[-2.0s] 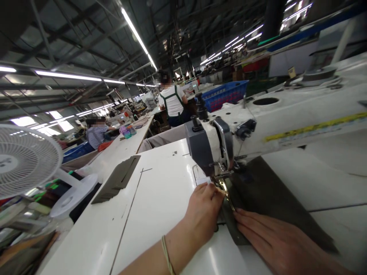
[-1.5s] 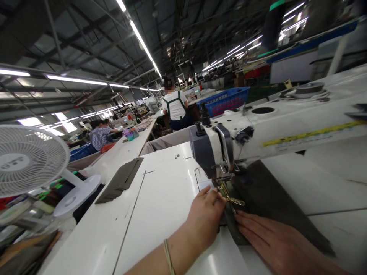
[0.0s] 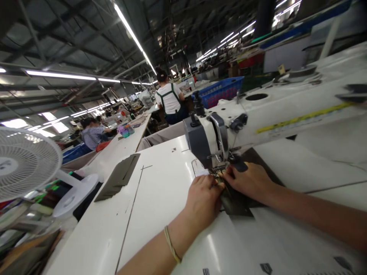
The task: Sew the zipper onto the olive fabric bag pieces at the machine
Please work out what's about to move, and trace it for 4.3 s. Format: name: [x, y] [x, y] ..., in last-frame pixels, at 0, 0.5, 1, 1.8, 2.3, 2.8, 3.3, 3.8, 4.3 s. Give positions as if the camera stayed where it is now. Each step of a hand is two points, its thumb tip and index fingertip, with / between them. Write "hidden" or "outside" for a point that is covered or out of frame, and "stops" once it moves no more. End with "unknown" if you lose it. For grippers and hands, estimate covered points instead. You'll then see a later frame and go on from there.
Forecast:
olive fabric bag piece with gold zipper: [249, 182] [253, 175] [254, 173] [244, 162] [249, 167] [248, 167] [244, 169] [244, 166] [247, 165]
left hand: [220, 195]/[226, 189] [223, 201]/[229, 194] [224, 200]/[230, 198] [218, 192]/[220, 192] [217, 189]/[221, 188] [218, 191]/[222, 188] [217, 186]/[220, 186] stops
right hand: [226, 171]/[230, 175] [233, 202]/[228, 186] [243, 199]/[225, 196] [231, 185]/[225, 189] [239, 187]/[222, 186] [235, 185]/[223, 183] [231, 179]/[221, 181] stops

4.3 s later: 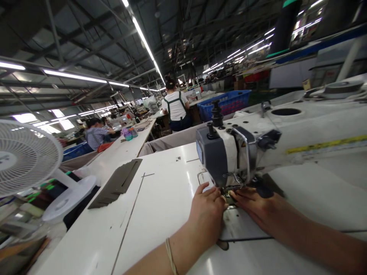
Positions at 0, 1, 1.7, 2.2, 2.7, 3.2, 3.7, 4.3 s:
olive fabric bag piece with gold zipper: [264, 186] [317, 226] [303, 218] [294, 208] [295, 221] [296, 236] [292, 242] [289, 237]
left hand: [227, 204]/[228, 206] [246, 218]/[255, 227] outside outside/[350, 260] [229, 215]/[230, 208] [230, 207]/[233, 212] [231, 206]/[234, 212] [229, 199]/[230, 205]
right hand: [241, 199]/[232, 201] [275, 243]/outside unknown

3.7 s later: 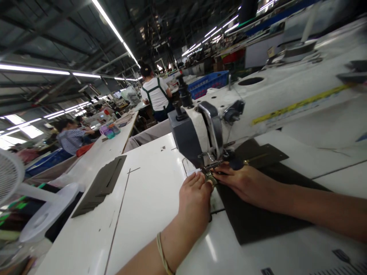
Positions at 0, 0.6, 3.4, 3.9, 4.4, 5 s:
slotted olive fabric zipper facing strip: hidden hidden hidden hidden [166, 205] [163, 213]

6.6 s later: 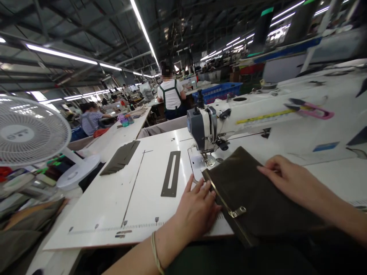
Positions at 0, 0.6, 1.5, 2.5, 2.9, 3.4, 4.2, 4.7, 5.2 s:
olive fabric bag piece with gold zipper: [255, 199] [250, 206] [242, 201] [247, 197] [250, 194] [246, 185] [243, 186] [244, 188] [243, 175]
slotted olive fabric zipper facing strip: [171, 173] [171, 173] [173, 178] [196, 202] [224, 199] [219, 186] [220, 180] [223, 189] [216, 178]
left hand: [221, 207]/[218, 194] [238, 223]/[214, 174] [177, 204]/[168, 184] [187, 210]/[193, 190] [206, 183]/[212, 175] [211, 182]/[216, 175] [204, 181]/[215, 174] [209, 182]/[215, 177] [210, 172]/[212, 169]
right hand: [255, 169]/[263, 174] [239, 173]/[233, 161] [239, 224]/[241, 214] [221, 184]/[210, 172] [226, 188]/[214, 171] [224, 184]/[213, 169] [220, 181]/[212, 167] [224, 187]/[212, 170] [221, 176]/[211, 161]

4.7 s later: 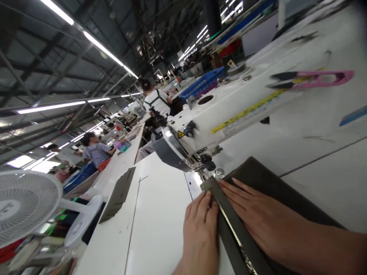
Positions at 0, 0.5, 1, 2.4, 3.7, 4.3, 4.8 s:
olive fabric bag piece with gold zipper: [264, 202] [245, 188] [240, 183] [255, 195] [234, 171] [226, 167] [221, 169]
slotted olive fabric zipper facing strip: [231, 229] [222, 210] [222, 206] [220, 200] [208, 182] [203, 181] [200, 179]
left hand: [213, 216]/[219, 205] [212, 196]/[214, 190] [209, 194]/[212, 189] [212, 209]/[218, 201] [205, 195]/[209, 189] [197, 189]/[207, 193] [193, 185]/[205, 192]
right hand: [234, 217]/[212, 196] [227, 200]/[205, 186] [228, 199]/[205, 184] unknown

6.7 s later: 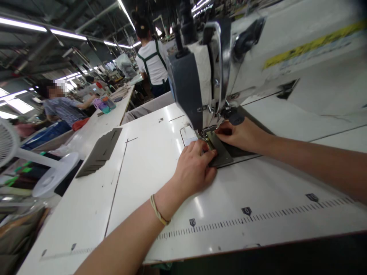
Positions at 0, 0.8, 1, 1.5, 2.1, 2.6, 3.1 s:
olive fabric bag piece with gold zipper: [238, 139] [238, 140] [243, 132] [243, 131] [237, 128] [238, 125] [236, 125]
slotted olive fabric zipper facing strip: [218, 149] [218, 149] [218, 150] [215, 147] [210, 143] stops
left hand: [211, 165]/[216, 154] [211, 166]/[219, 156] [214, 169]/[218, 153] [215, 165]/[217, 161] [203, 154]/[207, 152] [202, 153]/[205, 151] [200, 150]/[203, 151]
right hand: [216, 134]/[216, 137] [215, 129]/[218, 133] [223, 145]/[218, 147] [229, 157]/[213, 156] [221, 144]/[215, 151] [221, 142]/[216, 148] [219, 138]/[214, 144]

